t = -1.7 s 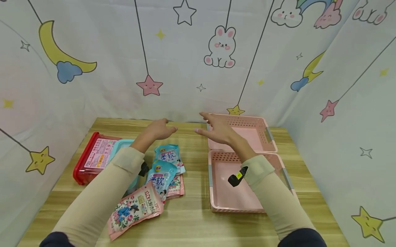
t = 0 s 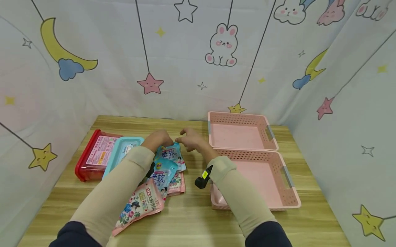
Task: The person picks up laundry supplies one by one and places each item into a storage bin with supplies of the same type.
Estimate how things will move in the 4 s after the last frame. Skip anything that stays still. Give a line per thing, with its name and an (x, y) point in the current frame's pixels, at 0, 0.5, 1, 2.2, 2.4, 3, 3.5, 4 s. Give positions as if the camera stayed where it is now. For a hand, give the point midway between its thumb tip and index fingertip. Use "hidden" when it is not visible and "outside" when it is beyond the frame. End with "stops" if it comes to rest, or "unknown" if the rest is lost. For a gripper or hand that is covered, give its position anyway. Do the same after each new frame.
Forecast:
blue detergent pouch: (171, 155) (172, 155) (172, 156) (179, 149) (180, 149) (183, 143) (186, 135) (187, 128)
left hand: (167, 142) (163, 146) (160, 145) (173, 134) (175, 133) (177, 128) (179, 123) (180, 116)
right hand: (175, 137) (174, 144) (174, 145) (185, 136) (186, 137) (191, 130) (194, 125) (196, 117)

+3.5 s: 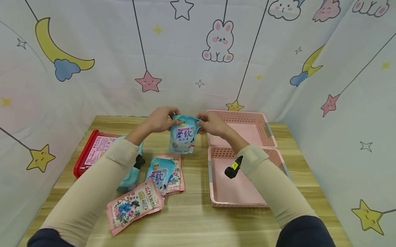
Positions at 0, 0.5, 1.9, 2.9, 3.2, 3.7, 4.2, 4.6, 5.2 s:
blue detergent pouch: (184, 134) (186, 127) (207, 107) (224, 103) (226, 104) (225, 107) (227, 109) (224, 113) (221, 116)
left hand: (177, 121) (178, 114) (197, 96) (211, 96) (212, 96) (212, 98) (216, 99) (216, 102) (211, 103)
right hand: (192, 123) (194, 116) (215, 96) (233, 92) (235, 93) (235, 98) (236, 102) (234, 105) (230, 107)

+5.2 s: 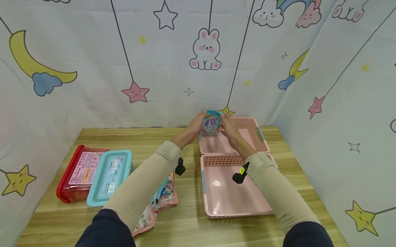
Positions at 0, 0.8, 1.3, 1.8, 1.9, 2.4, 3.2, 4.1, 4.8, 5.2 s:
blue detergent pouch: (159, 191) (159, 191) (159, 191) (159, 191) (159, 191) (159, 191) (159, 191) (159, 191) (159, 191) (147, 193)
left hand: (201, 110) (199, 108) (197, 105) (196, 104) (196, 104) (190, 103) (180, 113) (164, 155) (154, 170) (151, 173)
right hand: (220, 113) (222, 113) (223, 111) (223, 107) (223, 106) (222, 102) (199, 110) (178, 136) (163, 153) (159, 161)

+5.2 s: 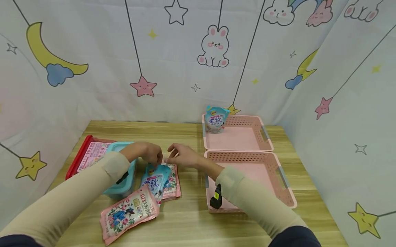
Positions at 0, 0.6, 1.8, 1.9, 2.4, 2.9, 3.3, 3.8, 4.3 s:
blue detergent pouch: (155, 181) (153, 181) (156, 178) (156, 178) (158, 174) (159, 169) (161, 165) (168, 157) (176, 148)
left hand: (156, 166) (153, 168) (158, 163) (159, 162) (160, 160) (163, 154) (165, 149) (169, 143) (174, 136)
right hand: (164, 155) (162, 168) (166, 165) (166, 166) (167, 164) (170, 158) (173, 153) (178, 145) (184, 137)

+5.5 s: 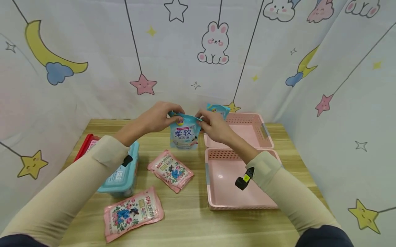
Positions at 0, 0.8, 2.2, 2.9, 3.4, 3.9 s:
blue detergent pouch: (184, 131) (194, 120) (215, 108) (231, 110) (236, 116) (238, 120)
left hand: (181, 119) (181, 113) (202, 99) (219, 102) (225, 107) (227, 109)
right hand: (193, 122) (202, 109) (224, 99) (240, 101) (245, 107) (248, 110)

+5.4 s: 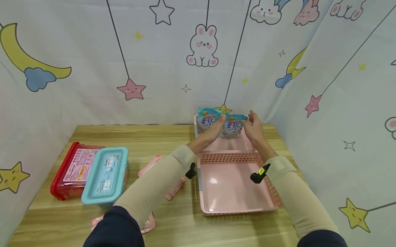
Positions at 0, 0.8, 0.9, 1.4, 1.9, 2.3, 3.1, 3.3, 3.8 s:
left hand: (220, 115) (217, 114) (215, 113) (201, 108) (190, 111) (183, 119) (163, 138) (160, 142) (153, 156)
right hand: (243, 115) (241, 111) (240, 111) (230, 109) (221, 108) (211, 110) (190, 121) (185, 125) (176, 133)

